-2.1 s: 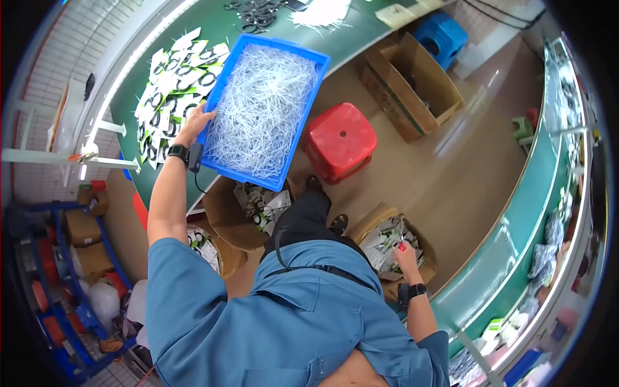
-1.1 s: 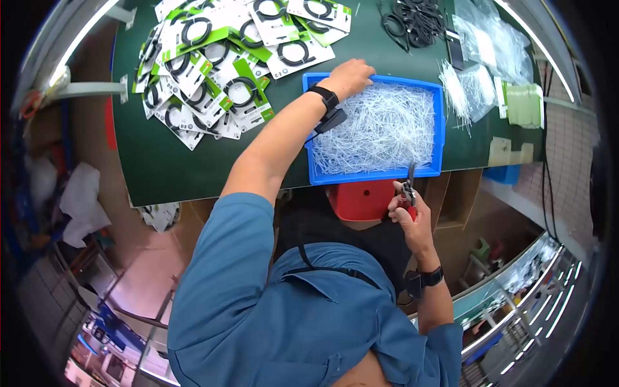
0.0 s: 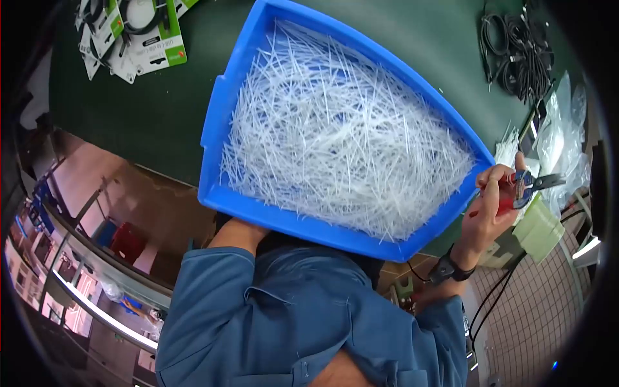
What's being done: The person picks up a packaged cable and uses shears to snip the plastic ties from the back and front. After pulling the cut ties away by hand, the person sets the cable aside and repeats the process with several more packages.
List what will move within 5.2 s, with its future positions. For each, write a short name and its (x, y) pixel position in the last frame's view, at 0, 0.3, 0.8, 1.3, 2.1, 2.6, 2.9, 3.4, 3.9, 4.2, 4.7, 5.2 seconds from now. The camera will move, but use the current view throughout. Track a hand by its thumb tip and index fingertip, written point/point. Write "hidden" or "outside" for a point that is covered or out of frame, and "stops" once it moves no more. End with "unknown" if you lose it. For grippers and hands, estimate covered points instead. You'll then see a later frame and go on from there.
blue plastic tray of white tie offcuts: (339, 140) (339, 140) (339, 140) (339, 140) (339, 140) (339, 140) (339, 140) (339, 140) (359, 123) (360, 120) (360, 119) (384, 124)
red-handled shears: (519, 188) (523, 179) (509, 195) (477, 262) (428, 312) (467, 276) (484, 257) (505, 211) (465, 226) (472, 205) (483, 183) (489, 200)
left hand: (307, 180)/(311, 169) (303, 146)/(308, 135) (260, 97)/(270, 85) (267, 140)/(283, 134) (225, 216)/(224, 209) (236, 246)/(236, 239) (164, 263)/(161, 248) outside unknown
right hand: (495, 178)/(516, 152) (492, 175)/(520, 141) (480, 188)/(512, 162) (467, 246)/(501, 239) (410, 301)/(441, 295) (443, 270)/(479, 257) (461, 258)/(490, 229) (487, 218)/(507, 176) (452, 220)/(468, 216) (456, 201)/(471, 194) (465, 181)/(479, 171) (479, 199)/(500, 189)

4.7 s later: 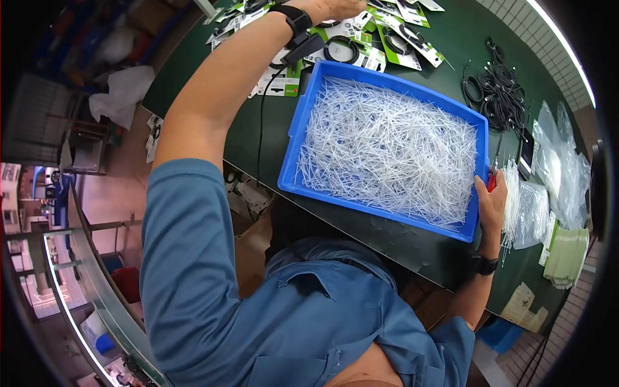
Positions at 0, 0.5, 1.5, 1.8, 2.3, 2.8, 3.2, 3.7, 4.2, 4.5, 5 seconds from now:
blue plastic tray of white tie offcuts: (389, 153) (405, 146) stops
red-handled shears: (493, 174) (501, 171) (484, 151) (481, 127) (442, 138) (430, 136) (429, 137) (428, 152) (429, 213) (433, 207) (432, 202)
black cable on white-green card: hidden (375, 177) (420, 178) (422, 128) (391, 117) (396, 124) (397, 129) (389, 148) (393, 170) (404, 172) (408, 164)
left hand: (366, 3)/outside (371, 140)/(386, 130) (415, 166)/(428, 155) (416, 95)/(433, 94) (391, 88)/(405, 93) (394, 105)/(408, 104) (397, 110)/(408, 107) (399, 117)/(408, 124) (391, 137)/(403, 128) (398, 145)/(409, 129) (401, 160)/(406, 134)
right hand: (479, 178)/(487, 170) (491, 170)/(504, 161) (475, 159)/(476, 138) (479, 141)/(477, 120) (440, 159)/(453, 122) (431, 162)/(448, 127) (430, 162)/(447, 126) (430, 175)/(443, 144) (427, 237)/(450, 202) (427, 232)/(456, 198) (428, 226)/(455, 192)

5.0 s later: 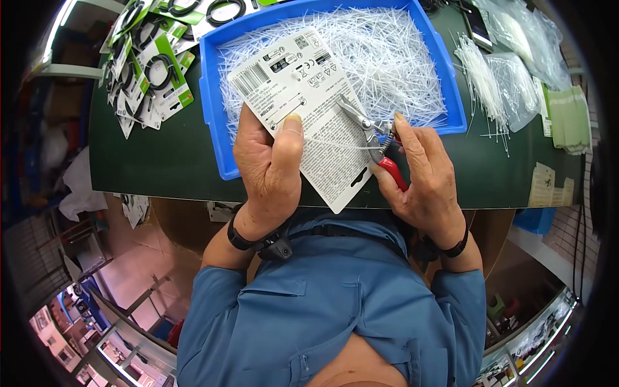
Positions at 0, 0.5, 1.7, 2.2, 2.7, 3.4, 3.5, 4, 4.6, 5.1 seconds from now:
red-handled shears: (375, 136) (373, 148) (349, 158) (362, 152) (354, 106) (308, 98) (309, 99) (341, 118) (394, 90) (411, 105)
black cable on white-green card: (305, 118) (313, 127) (317, 110) (320, 107) (197, 109) (214, 103) (215, 101) (238, 118) (296, 142) (309, 155)
left hand: (290, 120)/(283, 82) (305, 121)/(296, 87) (293, 101)/(287, 67) (291, 93)/(291, 65) (194, 59)/(232, 58) (211, 57)/(266, 63) (219, 51)/(267, 63) (247, 38)/(269, 83) (313, 80)/(356, 101) (356, 108)/(373, 98)
right hand: (386, 164)/(397, 113) (378, 174)/(388, 127) (362, 188)/(368, 132) (373, 184)/(380, 127) (378, 144)/(370, 84) (339, 139)/(328, 78) (341, 142)/(331, 80) (373, 154)/(360, 97) (342, 109)/(365, 71) (350, 116)/(371, 86)

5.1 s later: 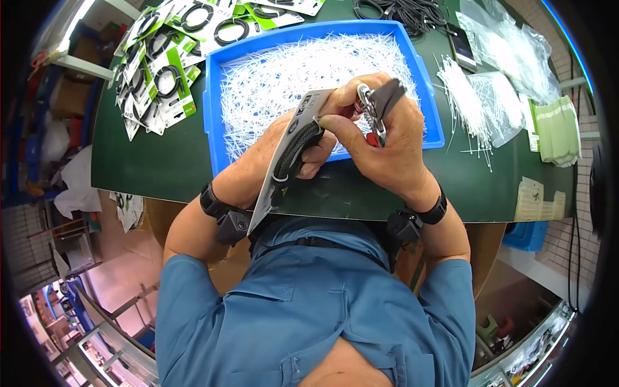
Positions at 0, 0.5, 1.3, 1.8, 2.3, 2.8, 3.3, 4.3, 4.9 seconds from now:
red-handled shears: (373, 114) (399, 68) (362, 84) (364, 82) (357, 88) (340, 122) (334, 127) (346, 137) (352, 146)
black cable on white-green card: (290, 160) (195, 178) hidden hidden hidden hidden hidden hidden hidden
black cable on white-green card: hidden hidden hidden (150, 23) (191, 57) (280, 139) (285, 144) (302, 153) (305, 158)
left hand: (329, 119)/(349, 113) (197, 126)/(237, 117) (115, 104)/(115, 103) (150, 33)/(150, 21) (169, 31)/(179, 23) (259, 112)/(279, 101) (270, 119)/(289, 110) (293, 122)/(311, 117) (292, 124)/(309, 123)
right hand: (323, 125)/(339, 99) (359, 82)/(367, 67) (349, 101)/(353, 69) (357, 100)/(359, 73) (354, 114)/(356, 63) (356, 155)/(352, 100) (350, 156)/(342, 102) (361, 164)/(356, 116) (364, 174)/(365, 127)

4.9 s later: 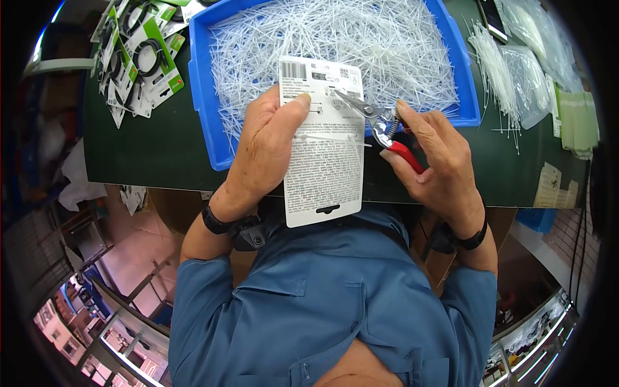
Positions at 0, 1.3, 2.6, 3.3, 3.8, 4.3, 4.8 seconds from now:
red-handled shears: (381, 123) (379, 133) (355, 147) (419, 97) (278, 132) (267, 135) (287, 148)
black cable on white-green card: (323, 140) (308, 116) (318, 100) (288, 78) (191, 149) (185, 155) (205, 159)
left hand: (304, 97)/(326, 93) (270, 87)/(292, 70) (289, 73)/(308, 60) (249, 74)/(262, 56) (185, 94)/(224, 107) (181, 107)/(227, 114) (208, 112)/(238, 122)
right hand: (394, 156)/(400, 101) (391, 164)/(395, 110) (369, 174)/(376, 117) (402, 141)/(430, 68) (322, 171)/(297, 96) (311, 174)/(279, 101) (334, 184)/(298, 112)

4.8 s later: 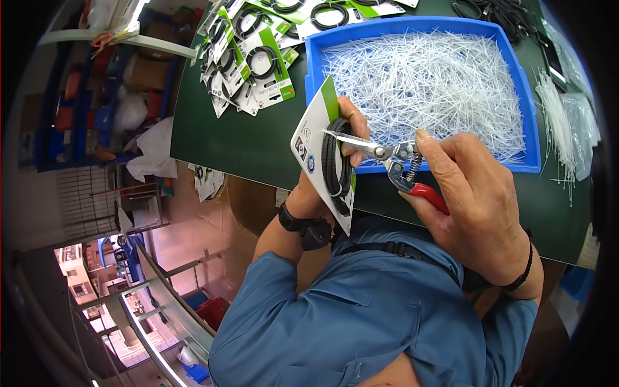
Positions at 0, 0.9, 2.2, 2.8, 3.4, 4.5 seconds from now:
red-handled shears: (399, 162) (442, 143) (472, 84) (472, 89) (472, 83) (461, 135)
black cable on white-green card: (329, 157) (359, 173) (269, 201) hidden hidden hidden
black cable on white-green card: hidden hidden hidden hidden (212, 31) (410, 149)
left hand: (343, 120)/(359, 135) (376, 125)/(410, 147) (248, 155)/(280, 175) (207, 58)/(207, 62) (229, 21)/(210, 23) (394, 117)/(411, 107)
right hand: (425, 199)/(415, 134) (425, 166)/(435, 122) (463, 93)/(469, 75) (461, 108)/(469, 65) (469, 99)/(468, 68) (468, 170)/(474, 114)

